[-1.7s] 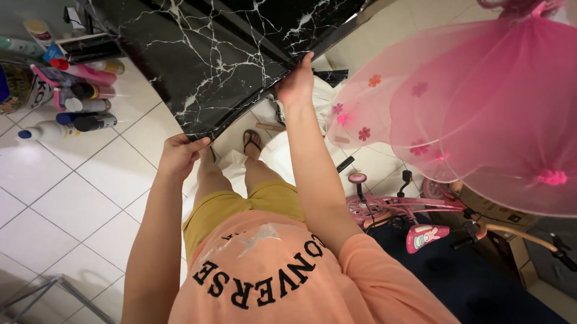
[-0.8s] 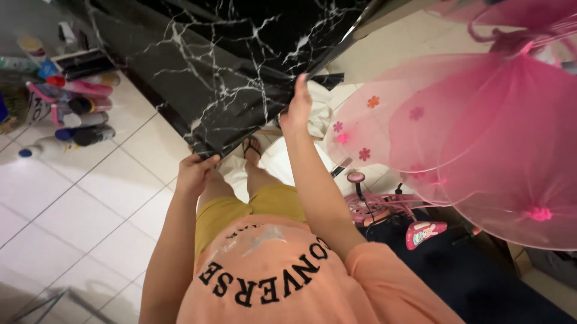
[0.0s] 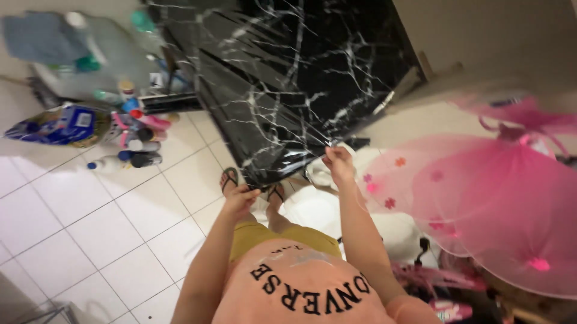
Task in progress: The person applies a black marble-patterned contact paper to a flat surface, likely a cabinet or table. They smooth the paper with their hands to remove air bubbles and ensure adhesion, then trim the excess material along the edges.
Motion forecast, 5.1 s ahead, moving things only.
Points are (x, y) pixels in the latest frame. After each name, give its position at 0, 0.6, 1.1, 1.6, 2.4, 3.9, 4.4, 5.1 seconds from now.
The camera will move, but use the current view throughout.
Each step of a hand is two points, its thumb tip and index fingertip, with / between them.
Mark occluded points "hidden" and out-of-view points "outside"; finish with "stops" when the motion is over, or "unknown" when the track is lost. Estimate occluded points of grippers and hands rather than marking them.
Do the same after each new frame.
black marble-patterned contact paper: (284, 67) (282, 59) (299, 66) (301, 73) (302, 75) (305, 75) (303, 72) (305, 57)
left hand: (258, 188)/(256, 183) (208, 123)/(195, 117) (248, 136)/(232, 134) (335, 159)/(338, 152) (330, 157)/(333, 152) (327, 156)/(329, 153) (328, 156)/(330, 153) (343, 151)/(351, 145)
right hand: (328, 149)/(330, 149) (321, 147)/(325, 149) (326, 140)/(330, 141) (336, 146)/(337, 144) (355, 149)/(343, 150) (397, 148)/(406, 150) (348, 151)/(343, 150) (337, 156)/(338, 153)

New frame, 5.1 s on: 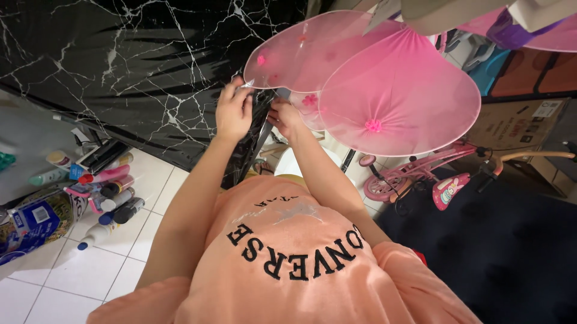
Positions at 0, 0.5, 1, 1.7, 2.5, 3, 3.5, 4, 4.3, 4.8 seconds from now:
black marble-patterned contact paper: (144, 67) (144, 67) (136, 72) (129, 63) (126, 79) (125, 75) (122, 80) (121, 78) (128, 87) (129, 97)
left hand: (254, 102)/(254, 90) (255, 97)/(257, 78) (253, 95)/(252, 77) (254, 94)/(250, 68) (261, 88)/(258, 62) (262, 91)/(259, 64) (259, 87)/(255, 59) (255, 87)/(257, 59) (260, 88)/(259, 61) (260, 80)/(243, 50)
right hand: (274, 104)/(273, 101) (272, 95)/(265, 93) (277, 93)/(271, 85) (273, 94)/(280, 100) (268, 88)/(277, 79) (275, 84)/(284, 77) (268, 91)/(269, 89) (265, 85)/(259, 84) (277, 91)/(271, 87) (281, 80)/(282, 78)

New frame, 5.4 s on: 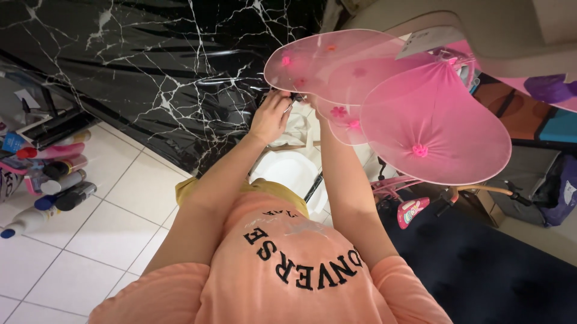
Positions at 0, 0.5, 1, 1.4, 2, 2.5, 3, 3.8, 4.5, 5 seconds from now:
black marble-patterned contact paper: (149, 54) (156, 51) (149, 49) (150, 47) outside outside (125, 15) outside outside (207, 127)
left hand: (289, 110)/(289, 103) (290, 112)/(290, 104) (288, 115)/(290, 104) (293, 121)/(289, 110) (287, 69)/(297, 61) (293, 32)/(300, 32) (294, 31)/(299, 28) (277, 72)/(279, 54) (267, 87)/(275, 61) (264, 80)/(280, 50)
right hand: (324, 74)/(319, 72) (321, 79)/(320, 74) (312, 80)/(315, 73) (309, 79)/(312, 73) (293, 79)/(298, 75) (279, 67)/(276, 72) (281, 74)/(279, 85) (282, 76)/(280, 82) (276, 59)/(271, 62) (276, 61)/(268, 72)

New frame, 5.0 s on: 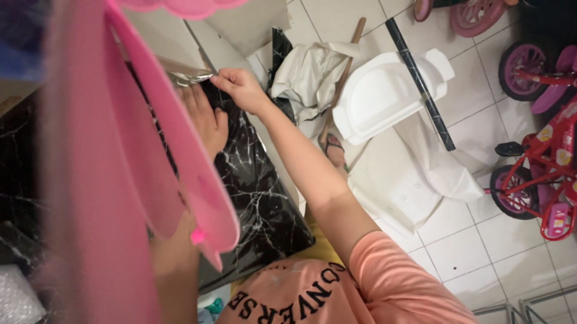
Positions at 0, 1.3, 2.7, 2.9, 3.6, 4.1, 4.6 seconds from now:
black marble-patterned contact paper: (239, 189) (139, 206) (169, 186) (171, 190) (157, 203) (138, 208) (158, 149)
left hand: (219, 112)/(189, 81) (211, 84)/(171, 64) (246, 129)/(240, 117) (259, 135)/(253, 122) (268, 153)/(258, 138) (243, 204)/(239, 189) (249, 182)/(250, 179)
right hand: (212, 77)/(224, 89) (205, 75)/(222, 59) (277, 142)/(297, 144) (281, 145)/(299, 149) (283, 216)/(294, 193) (302, 195)/(301, 176) (264, 156)/(261, 143)

